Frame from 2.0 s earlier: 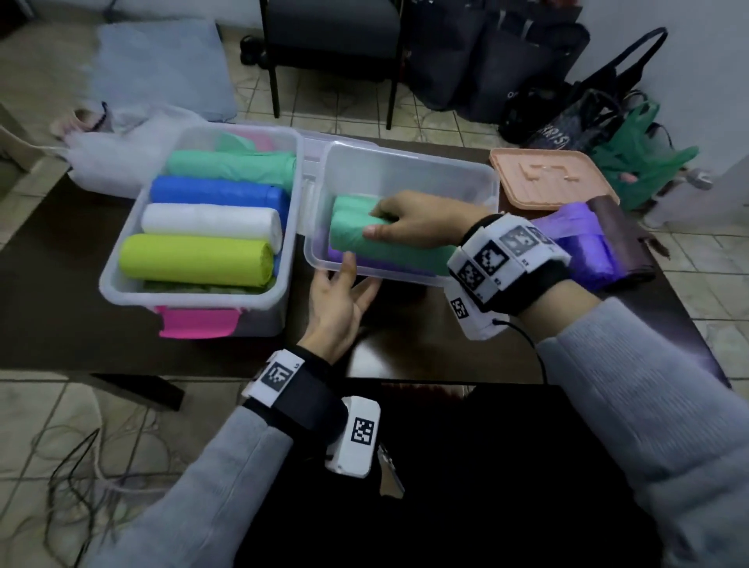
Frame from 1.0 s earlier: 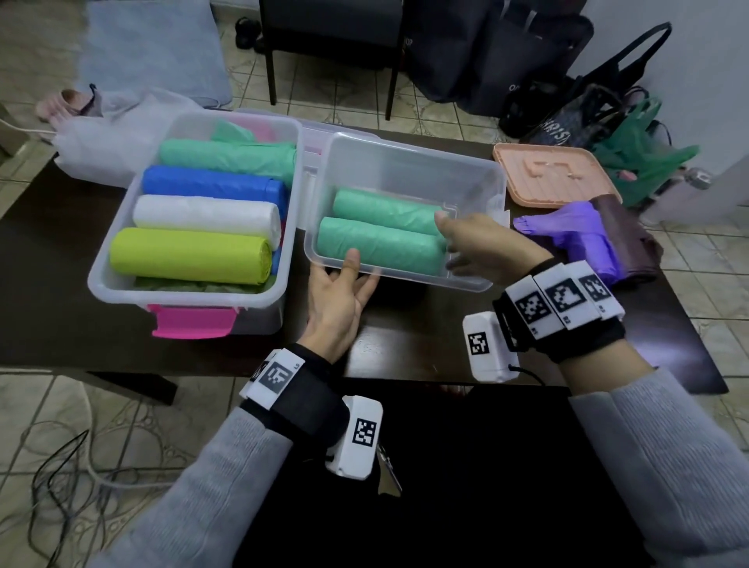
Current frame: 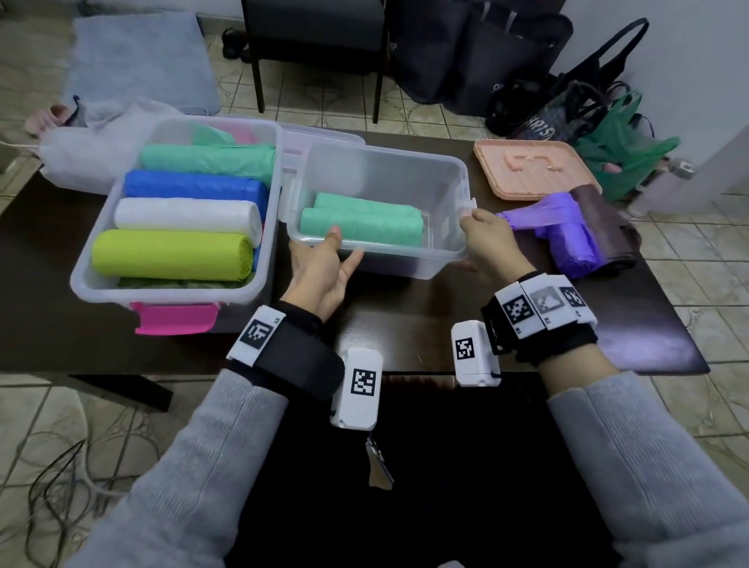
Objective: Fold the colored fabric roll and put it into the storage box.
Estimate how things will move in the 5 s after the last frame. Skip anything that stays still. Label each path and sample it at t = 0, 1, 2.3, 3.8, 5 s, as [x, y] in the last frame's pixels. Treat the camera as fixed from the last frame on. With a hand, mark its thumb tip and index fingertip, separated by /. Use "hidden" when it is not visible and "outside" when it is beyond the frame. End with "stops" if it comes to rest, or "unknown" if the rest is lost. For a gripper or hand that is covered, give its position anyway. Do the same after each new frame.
purple roll: [568, 234] [568, 220] [539, 242] [530, 307] [523, 314]
left hand: [338, 231]/[320, 223] [493, 313]/[478, 276] [484, 296]/[477, 285] [520, 273]/[509, 265] [516, 298]/[513, 264]
right hand: [463, 217]/[446, 218] [558, 232]/[563, 220] [525, 261]/[545, 218] [547, 348]/[528, 319] [536, 358]/[498, 307]

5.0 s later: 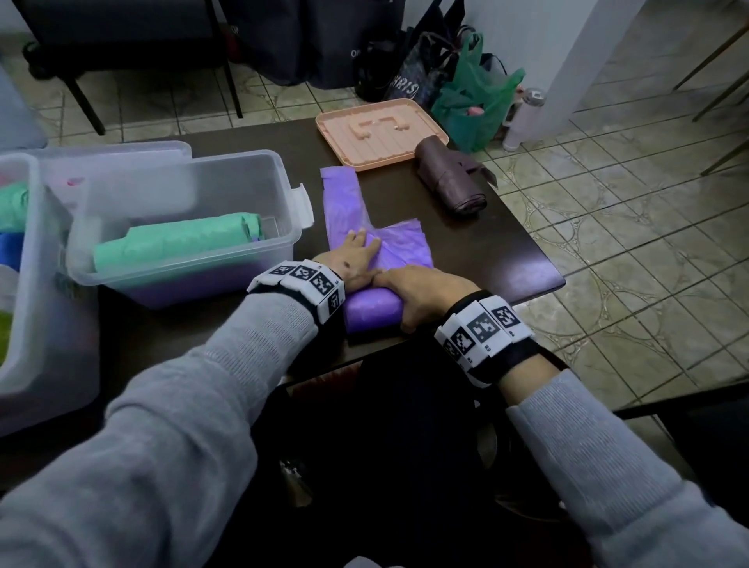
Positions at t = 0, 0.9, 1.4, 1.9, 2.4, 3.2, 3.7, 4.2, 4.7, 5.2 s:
purple roll: [380, 287] [373, 288] [384, 278] [381, 270] [379, 265] [374, 287] [376, 272] [372, 279] [371, 272] [369, 265]
left hand: [381, 269]/[374, 235] [381, 267]/[364, 223] [372, 308]/[369, 276] [365, 304]/[364, 275] [363, 287]/[364, 259] [367, 303]/[369, 281] [365, 292]/[369, 256] [357, 293]/[362, 270] [353, 270]/[358, 261] [349, 284]/[358, 256]
right hand: [405, 326]/[362, 285] [388, 338]/[380, 294] [383, 313]/[379, 281] [395, 307]/[386, 263] [398, 291]/[388, 260] [383, 311]/[381, 270] [381, 280]/[378, 261] [376, 309]/[376, 268] [380, 274]/[371, 259] [379, 262]/[374, 249]

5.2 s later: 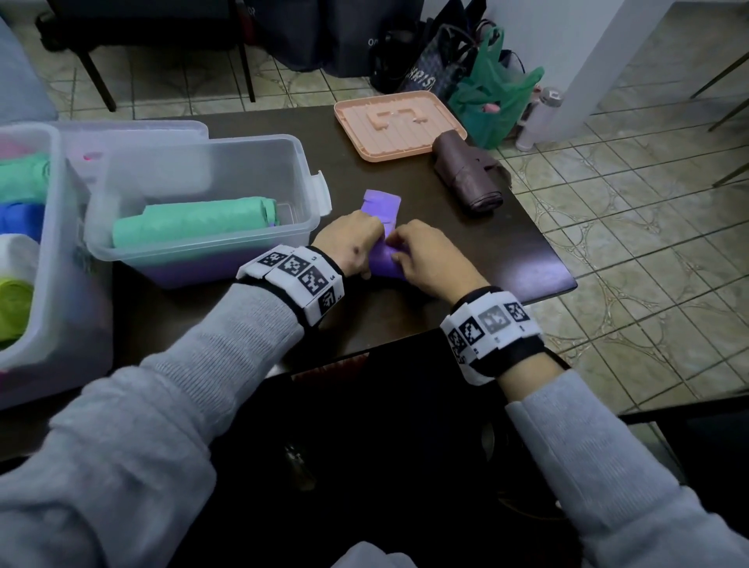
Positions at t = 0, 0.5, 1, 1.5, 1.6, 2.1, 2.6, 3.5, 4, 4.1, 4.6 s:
purple roll: [384, 256] [380, 279] [390, 273] [382, 261] [383, 259] [388, 275] [375, 273] [320, 217] [226, 170] [216, 172] [173, 177]
left hand: [363, 275]/[373, 247] [374, 292]/[381, 262] [370, 279]/[379, 252] [370, 256]/[378, 236] [372, 263]/[377, 238] [361, 281]/[379, 250] [360, 283]/[378, 252] [220, 245]/[226, 250] [225, 265]/[218, 250] [224, 267]/[218, 250] [224, 263]/[219, 244]
right hand: [394, 254]/[389, 241] [380, 297]/[381, 266] [386, 277]/[386, 255] [384, 281]/[387, 245] [383, 279]/[386, 246] [386, 289]/[386, 256] [367, 293]/[377, 269] [286, 224]/[306, 208] [231, 181]/[239, 169] [224, 185]/[228, 173] [181, 204]/[190, 176]

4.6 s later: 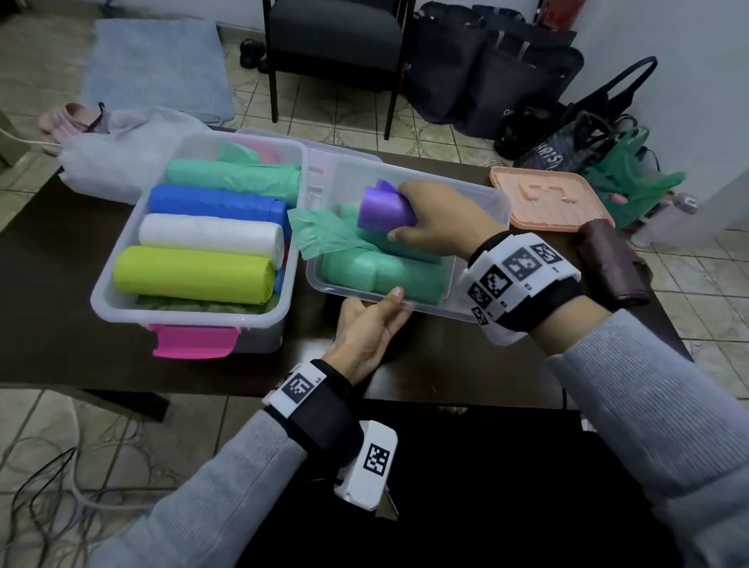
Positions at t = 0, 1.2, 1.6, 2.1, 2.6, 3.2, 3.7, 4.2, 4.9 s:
mint green roll: [383, 274] [382, 248] [385, 245] [388, 240] [404, 191] [384, 242] stops
left hand: [401, 289]/[398, 271] [409, 266]/[410, 252] [406, 265]/[398, 238] [407, 265]/[402, 249] [409, 261]/[391, 265] [408, 268]/[398, 259] [412, 261]/[408, 260] [412, 254]/[396, 256] [466, 300]/[439, 293]
right hand: [387, 232]/[397, 210] [363, 202]/[361, 204] [365, 239]/[375, 246] [382, 249]/[394, 244] [393, 210]/[392, 160] [358, 246]/[373, 240] [449, 243]/[459, 251] [493, 222]/[506, 208] [516, 242]/[516, 233]

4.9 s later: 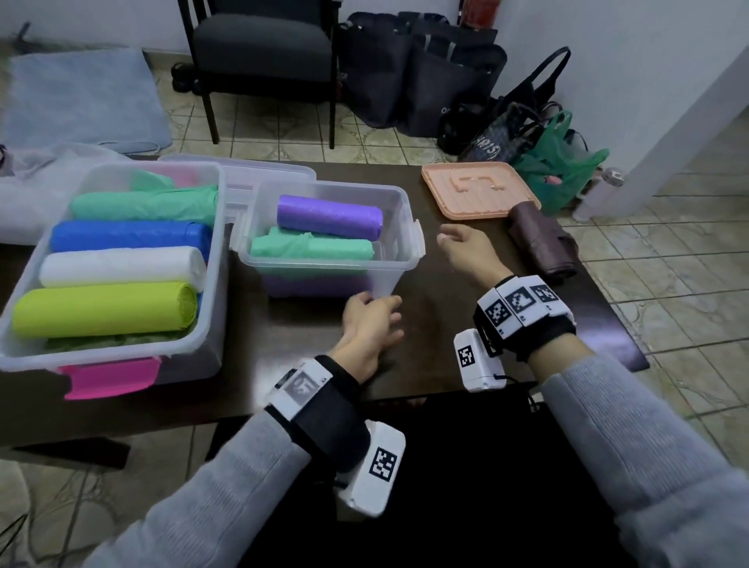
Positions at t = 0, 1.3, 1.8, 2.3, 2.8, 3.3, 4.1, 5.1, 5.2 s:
dark brown roll: [542, 240] [515, 246] [484, 269] [483, 264] [490, 289] [482, 313] [481, 322] [463, 329] [464, 329]
left hand: [398, 295]/[376, 292] [481, 336]/[461, 300] [472, 296]/[443, 277] [469, 282]/[462, 289] [492, 200]/[487, 213] [498, 266]/[475, 270] [498, 253]/[487, 246] [473, 294]/[466, 262] [473, 294]/[465, 262]
right hand: [441, 233]/[442, 224] [516, 268]/[542, 251] [482, 301]/[496, 270] [482, 302]/[491, 266] [511, 344]/[490, 298] [492, 358]/[468, 315] [482, 369]/[463, 316] [473, 359]/[456, 317] [472, 359]/[456, 312]

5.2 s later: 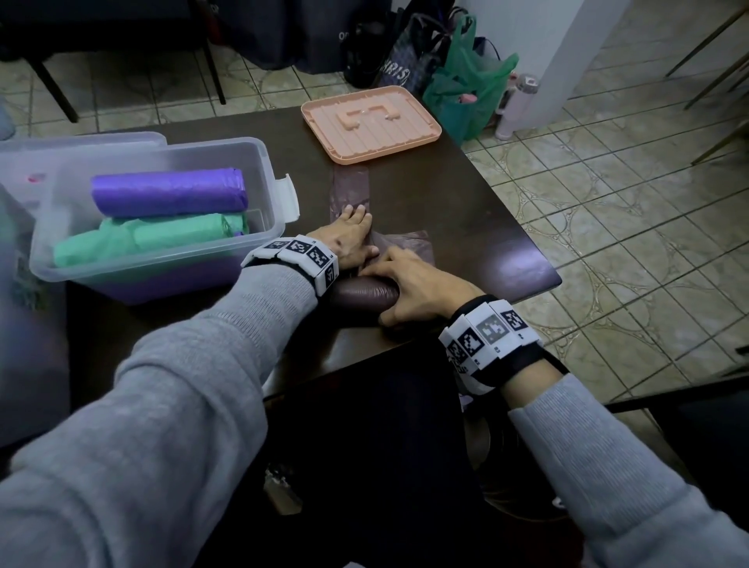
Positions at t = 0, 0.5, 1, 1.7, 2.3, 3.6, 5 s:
dark brown roll: [366, 289] [375, 280] [369, 260] [376, 268] [375, 273] [371, 265] [364, 266]
left hand: [374, 246]/[363, 211] [374, 247]/[363, 201] [369, 277]/[370, 252] [363, 295]/[361, 269] [354, 292]/[367, 260] [358, 294]/[373, 252] [345, 279]/[360, 243]
right hand: [378, 321]/[356, 271] [378, 302]/[373, 270] [374, 265]/[372, 260] [369, 287]/[379, 254] [381, 293]/[384, 264] [370, 290]/[378, 254] [356, 286]/[369, 274]

